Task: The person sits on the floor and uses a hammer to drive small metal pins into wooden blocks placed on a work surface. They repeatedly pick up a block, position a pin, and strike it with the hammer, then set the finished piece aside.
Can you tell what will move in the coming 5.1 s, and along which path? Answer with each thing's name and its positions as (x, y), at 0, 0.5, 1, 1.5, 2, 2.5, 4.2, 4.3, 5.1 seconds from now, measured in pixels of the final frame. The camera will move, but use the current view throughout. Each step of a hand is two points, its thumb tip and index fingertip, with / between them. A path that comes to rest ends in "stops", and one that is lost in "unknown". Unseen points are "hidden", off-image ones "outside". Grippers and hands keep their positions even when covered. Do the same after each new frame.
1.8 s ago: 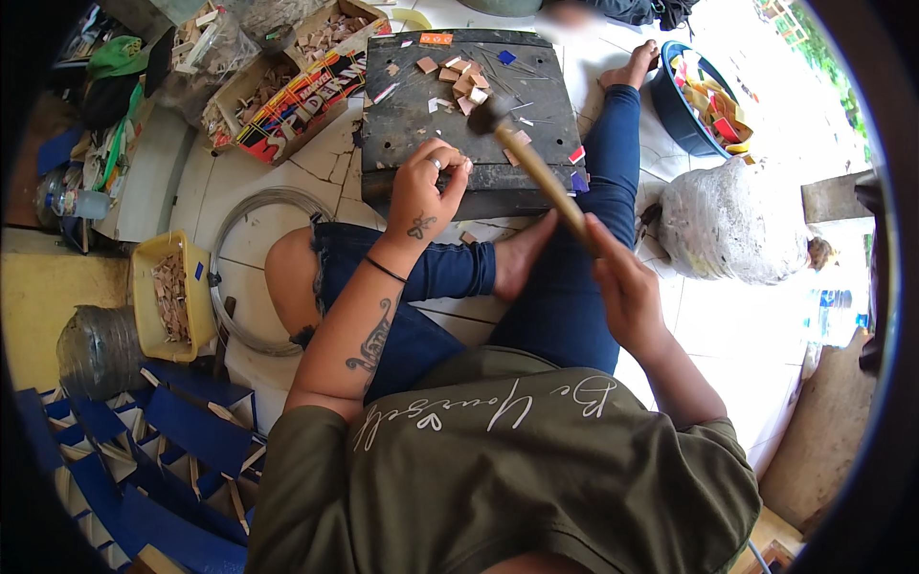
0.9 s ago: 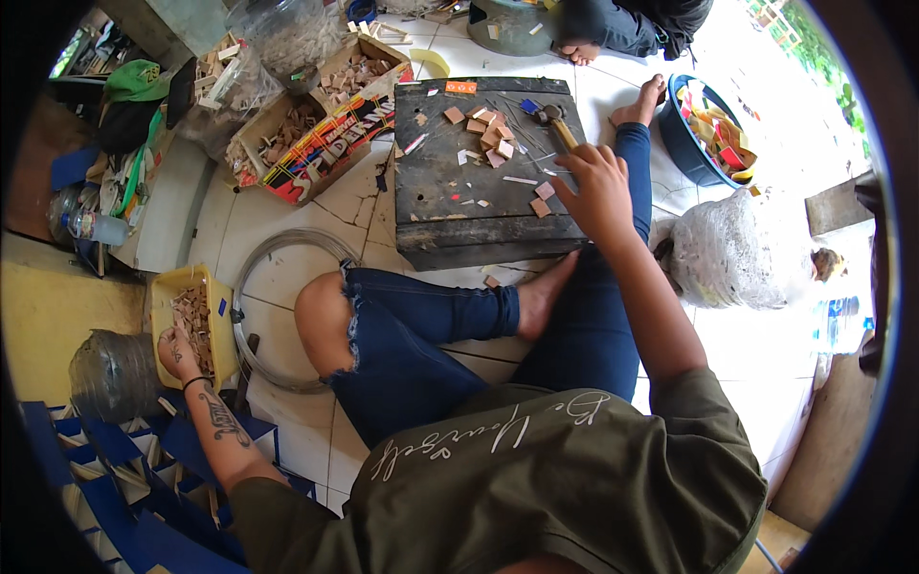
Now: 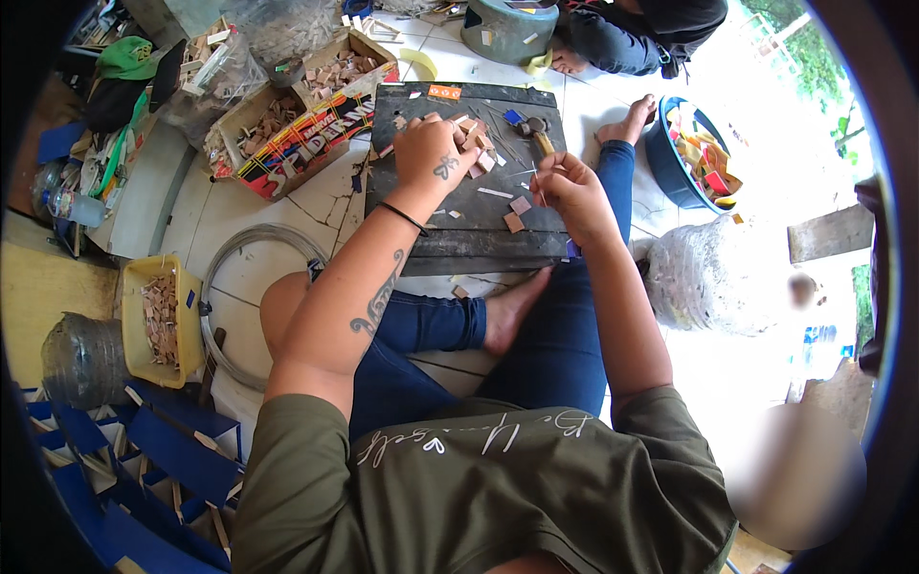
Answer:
wooden-handled hammer: (547, 146) (547, 146) (547, 146) (547, 146) (547, 146) (558, 200) (520, 181) stops
small wooden block: (462, 133) (477, 225) (473, 231) (473, 229) (473, 223) (476, 220) (476, 224) (474, 223) (442, 213)
thin metal pin: (528, 172) (519, 211) (485, 229) (479, 225) (477, 218) hidden hidden hidden hidden
left hand: (473, 150)/(459, 146) (473, 225)/(473, 222) (473, 238)/(469, 231) (473, 239)/(468, 233) (480, 228)/(474, 228) (479, 224)/(473, 228) (480, 230)/(471, 225) (477, 229)/(469, 223) (448, 217)/(435, 219)
right hand: (538, 173)/(535, 171) (530, 201)/(530, 197) (488, 221)/(496, 214) (483, 222)/(489, 215) (487, 218)/(494, 202) (582, 233)/(583, 204) (500, 235)/(494, 223) (498, 234)/(493, 223) (492, 215)/(495, 212)

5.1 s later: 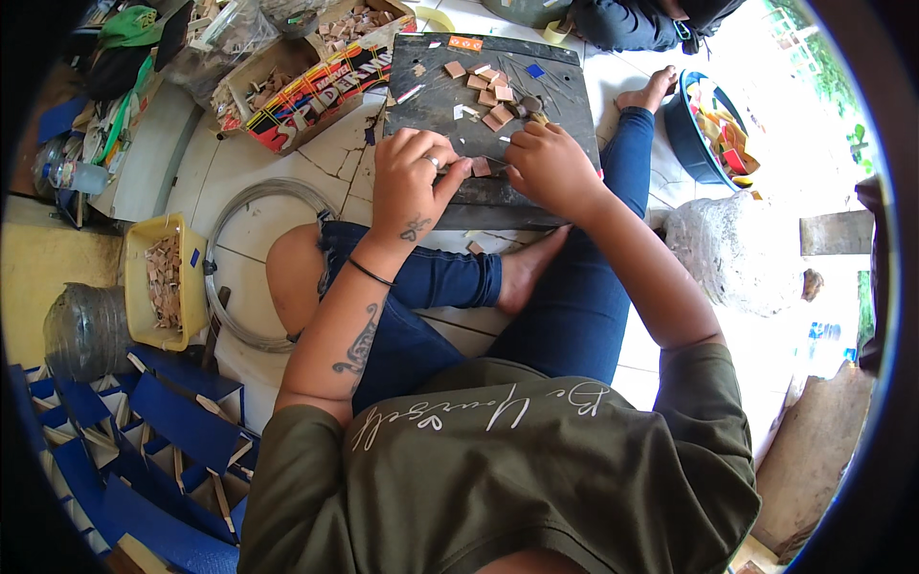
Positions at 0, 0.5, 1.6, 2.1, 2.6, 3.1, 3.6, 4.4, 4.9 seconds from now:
wooden-handled hammer: (540, 119) (540, 119) (540, 119) (540, 119) (540, 119) (540, 119) (567, 158) (569, 203) (572, 213)
small wooden block: (462, 161) (480, 184) (492, 182) (494, 179) (494, 179) (497, 177) stops
left hand: (468, 166)/(454, 167) (480, 189)/(475, 181) (493, 190)/(489, 186) (494, 190)/(489, 184) (494, 190)/(489, 185) (501, 184)/(494, 180) stops
right hand: (512, 168)/(515, 165) (518, 162)/(519, 158) (514, 169)/(521, 166) (510, 172)/(516, 167) (511, 173)/(516, 168) (504, 174)/(509, 165) (583, 188)/(599, 159) (607, 266)/(600, 209) (613, 266)/(608, 210)

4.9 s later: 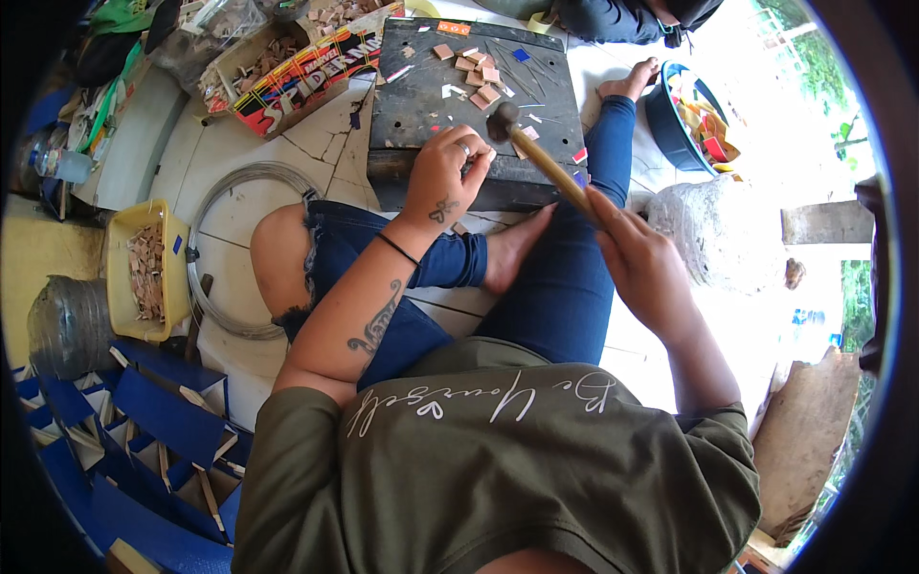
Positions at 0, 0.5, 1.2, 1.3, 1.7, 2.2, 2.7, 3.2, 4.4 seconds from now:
wooden-handled hammer: (561, 178) (552, 179) (555, 180) (560, 171) (554, 179) (557, 177) (556, 176) (573, 107) (573, 120)
small wooden block: (488, 151) (488, 151) (486, 152) (486, 151) (485, 151) (486, 151) (485, 151) (211, 187) hidden
left hand: (489, 154)/(482, 159) (490, 156)/(480, 159) (488, 157)/(481, 159) (488, 156)/(481, 159) (488, 157)/(482, 158) (487, 157)/(480, 159) (487, 156)/(480, 156) (240, 173)/(235, 170) (436, 58)/(431, 54)
right hand: (601, 234)/(595, 180) (594, 235)/(587, 180) (592, 235)/(587, 179) (590, 235)/(584, 179) (590, 234)/(582, 180) (588, 234)/(582, 179) (590, 231)/(580, 183) (579, 146)/(587, 115) (537, 82)/(533, 81)

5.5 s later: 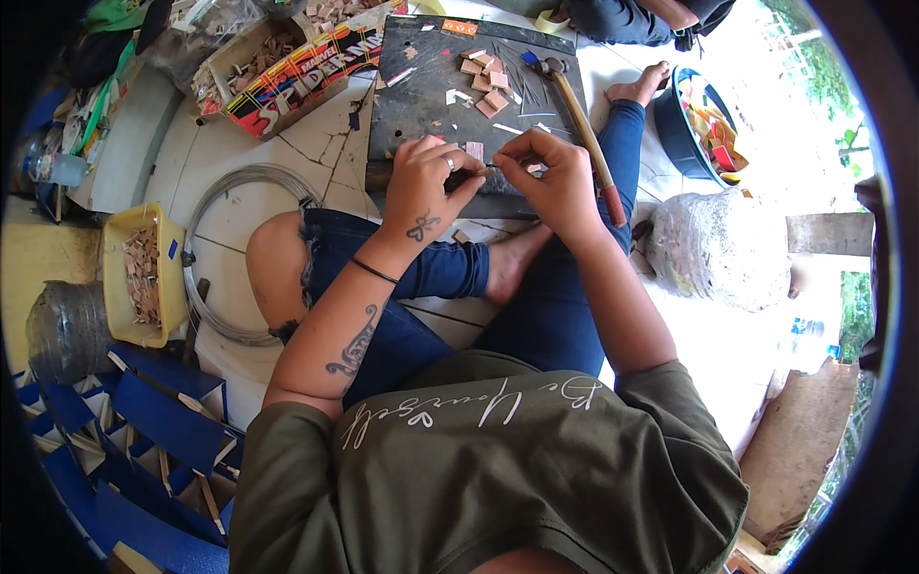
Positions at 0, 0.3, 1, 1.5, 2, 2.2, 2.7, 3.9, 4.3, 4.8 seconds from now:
wooden-handled hammer: (586, 132) (586, 132) (586, 131) (565, 195) (556, 208) (555, 209) (554, 207) (579, 119) (582, 126) (586, 134)
small wooden block: (480, 171) (478, 173) (489, 163) (492, 163) (490, 163) (491, 164) (491, 164) (128, 266) hidden hidden
left hand: (478, 180)/(475, 171) (479, 180)/(476, 170) (492, 165)/(485, 165) (488, 160)/(482, 164) (489, 164)/(480, 165) (489, 164)/(480, 164) (488, 164)/(479, 166) (127, 271)/(128, 272) (187, 188)/(162, 179) (495, 81)/(497, 67)
right hand: (499, 162)/(503, 155) (497, 162)/(502, 155) (586, 151)/(606, 128) (597, 264)/(596, 213) (592, 280)/(594, 222) (591, 277)/(594, 222) (588, 276)/(587, 224) (567, 134)/(580, 108) (523, 84)/(527, 82) (550, 90)/(547, 96)

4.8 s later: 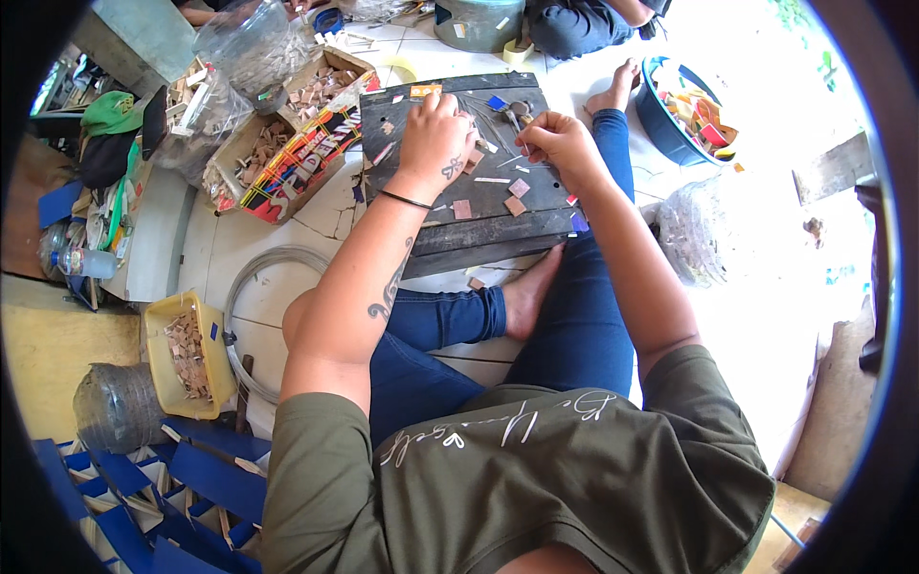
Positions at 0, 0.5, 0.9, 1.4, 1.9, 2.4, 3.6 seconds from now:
wooden-handled hammer: (526, 118) (526, 118) (526, 118) (526, 118) (526, 118) (526, 118) (562, 153)
small wooden block: (471, 126) (454, 216) (459, 224) (461, 222) (460, 222) (462, 221) (461, 211)
thin metal pin: (515, 125) (496, 190) (472, 217) (464, 217) (462, 217) (464, 216) hidden
left hand: (469, 134)/(468, 120) (453, 220)/(450, 208) (456, 231)/(450, 225) (460, 230)/(452, 225) (461, 231)/(453, 226) (462, 231)/(453, 224) (465, 217)/(459, 219)
right hand: (519, 130)/(519, 136) (502, 190)/(497, 188) (474, 207)/(477, 201) (466, 212)/(471, 204) (466, 213)/(470, 206) (466, 213)/(471, 205) (585, 193)/(583, 165)

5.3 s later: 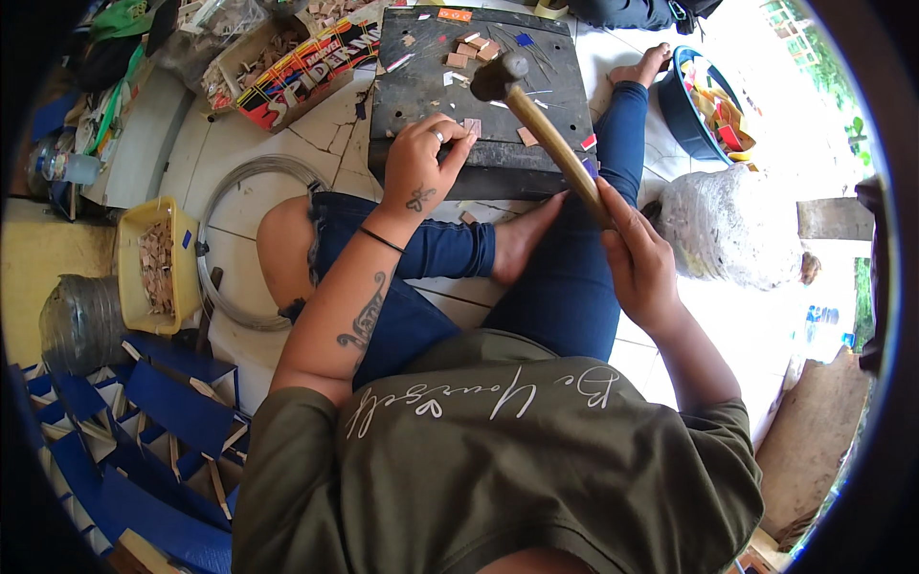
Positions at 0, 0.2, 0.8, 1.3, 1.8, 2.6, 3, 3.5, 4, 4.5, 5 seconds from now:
wooden-handled hammer: (559, 151) (559, 150) (543, 166) (585, 98) (583, 106) stops
small wooden block: (470, 136) (470, 135) (471, 136) (251, 166) hidden hidden hidden hidden hidden hidden hidden
small wooden block: hidden hidden hidden hidden hidden (451, 77) (484, 155) (481, 153) (481, 151) (480, 156) (483, 147)
thin metal pin: hidden hidden hidden hidden hidden (528, 96) (523, 127) (487, 140) (483, 139) (481, 147) (491, 141)
left hand: (472, 136)/(463, 137) (472, 137)/(464, 139) (471, 137)/(462, 140) (275, 148)/(278, 145) (142, 226)/(131, 228) (454, 85)/(455, 68) (482, 160)/(480, 150) stops
right hand: (600, 236)/(590, 180) (601, 231)/(592, 177) (599, 231)/(588, 182) (602, 149)/(606, 116) (538, 82)/(536, 78) (540, 79)/(532, 76) (524, 120)/(522, 114) (498, 139)/(504, 131) (495, 141)/(501, 133) (487, 153)/(493, 143) (498, 136)/(506, 130)

